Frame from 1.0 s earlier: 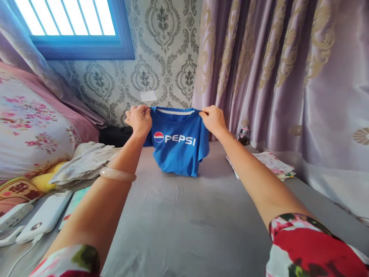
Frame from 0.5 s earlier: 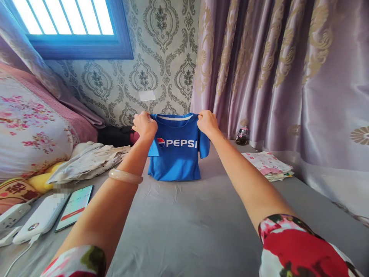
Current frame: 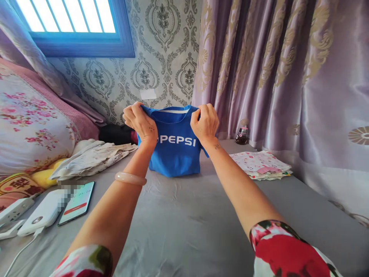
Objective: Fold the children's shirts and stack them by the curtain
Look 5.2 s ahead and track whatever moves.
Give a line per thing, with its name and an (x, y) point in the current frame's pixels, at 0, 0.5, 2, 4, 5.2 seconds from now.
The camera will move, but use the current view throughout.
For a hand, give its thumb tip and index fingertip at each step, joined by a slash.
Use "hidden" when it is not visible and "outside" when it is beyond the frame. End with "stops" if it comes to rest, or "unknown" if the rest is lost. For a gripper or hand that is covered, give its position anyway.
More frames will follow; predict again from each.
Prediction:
blue Pepsi T-shirt: (174, 145) (168, 150) (177, 194) (175, 186) (174, 189)
left hand: (139, 109)/(142, 104) (98, 91)/(105, 79) (160, 151)/(162, 152) (149, 160)/(146, 161) (144, 160)/(142, 157)
right hand: (199, 109)/(196, 111) (221, 89)/(215, 95) (193, 151)/(191, 152) (208, 158)/(207, 159) (181, 157)/(183, 154)

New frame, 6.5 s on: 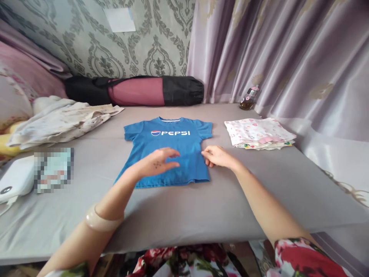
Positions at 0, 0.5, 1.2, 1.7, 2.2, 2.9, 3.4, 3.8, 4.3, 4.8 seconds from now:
left hand: (177, 163)/(179, 156) (187, 173)/(189, 172) (131, 165)/(124, 166) (131, 165)/(128, 160) (132, 165)/(127, 161) (132, 162)/(125, 167) (128, 168)/(124, 168) (175, 159)/(174, 149) (175, 162)/(171, 150) unknown
right hand: (201, 154)/(203, 158) (200, 169)/(194, 155) (208, 168)/(200, 163) (217, 171)/(203, 164) (214, 173)/(204, 172) (217, 174)/(210, 173) (209, 171)/(217, 176) (180, 158)/(178, 148) (176, 146)/(179, 137) (178, 122)/(183, 118)

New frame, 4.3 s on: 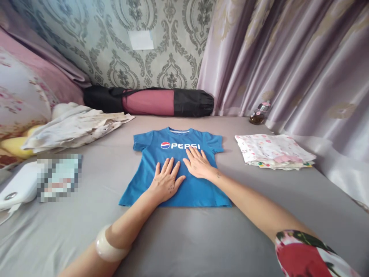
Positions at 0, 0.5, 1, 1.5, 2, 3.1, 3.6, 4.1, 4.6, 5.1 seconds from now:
right hand: (185, 159)/(187, 149) (187, 134)/(192, 130) (180, 136)/(183, 130) (160, 145)/(158, 139) (165, 130)/(164, 129) (174, 128)/(175, 131) (178, 128)/(177, 128) (172, 131)/(171, 129) (165, 134)/(165, 130) (179, 139)/(183, 133)

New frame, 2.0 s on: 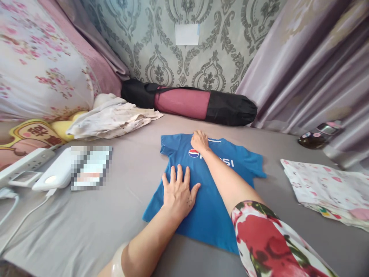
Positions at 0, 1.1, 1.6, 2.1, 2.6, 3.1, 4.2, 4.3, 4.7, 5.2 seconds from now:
left hand: (197, 182)/(187, 168) (204, 187)/(196, 171) (219, 210)/(207, 177) (215, 200)/(204, 176) (207, 191)/(196, 171) (194, 179)/(182, 165) (197, 189)/(192, 171) (193, 189)/(190, 172) (173, 186)/(172, 170) (218, 178)/(212, 172)
right hand: (194, 135)/(192, 134) (204, 134)/(203, 138) (208, 136)/(206, 135) (203, 139)/(200, 136) (194, 141)/(193, 135) (210, 150)/(214, 143) (234, 214)/(226, 189) (239, 220)/(230, 195) (249, 237)/(236, 205) (268, 202)/(259, 189)

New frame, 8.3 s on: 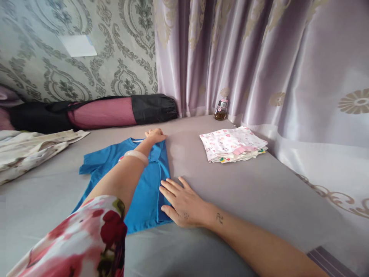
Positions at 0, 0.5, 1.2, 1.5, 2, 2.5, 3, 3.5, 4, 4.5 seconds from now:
left hand: (167, 137)/(163, 135) (166, 132)/(162, 131) (169, 136)/(164, 138) (169, 135)/(167, 137) (169, 152)/(167, 144) (169, 166)/(164, 147) (145, 143)/(145, 144) (151, 145)/(146, 145) (152, 145)/(154, 141) (154, 147)/(162, 146)
right hand: (162, 209)/(158, 188) (162, 208)/(158, 188) (162, 208)/(158, 188) (162, 208)/(159, 188) (159, 211)/(153, 196) (163, 201)/(162, 182) stops

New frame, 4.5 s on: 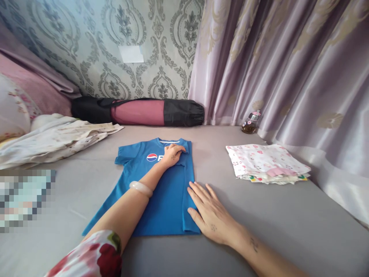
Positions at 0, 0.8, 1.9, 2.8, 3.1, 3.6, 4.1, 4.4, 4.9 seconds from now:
blue Pepsi T-shirt: (155, 183) (155, 183) (155, 183) (155, 183) (155, 183) (155, 183) (148, 185) (145, 187) (147, 184)
left hand: (180, 151)/(187, 151) (193, 161)/(191, 150) (158, 180)/(155, 167) (149, 175)/(143, 165) (148, 173)/(140, 164) (142, 171)/(136, 165) (120, 176)/(117, 181) (122, 179)/(111, 189) (121, 181)/(104, 194)
right hand: (190, 209)/(187, 189) (191, 210)/(187, 189) (172, 154)/(181, 147) (177, 146)/(185, 142) (176, 145)/(183, 140) (171, 146)/(178, 141) (152, 147)/(157, 140) (149, 146)/(155, 140) (124, 148)/(128, 148)

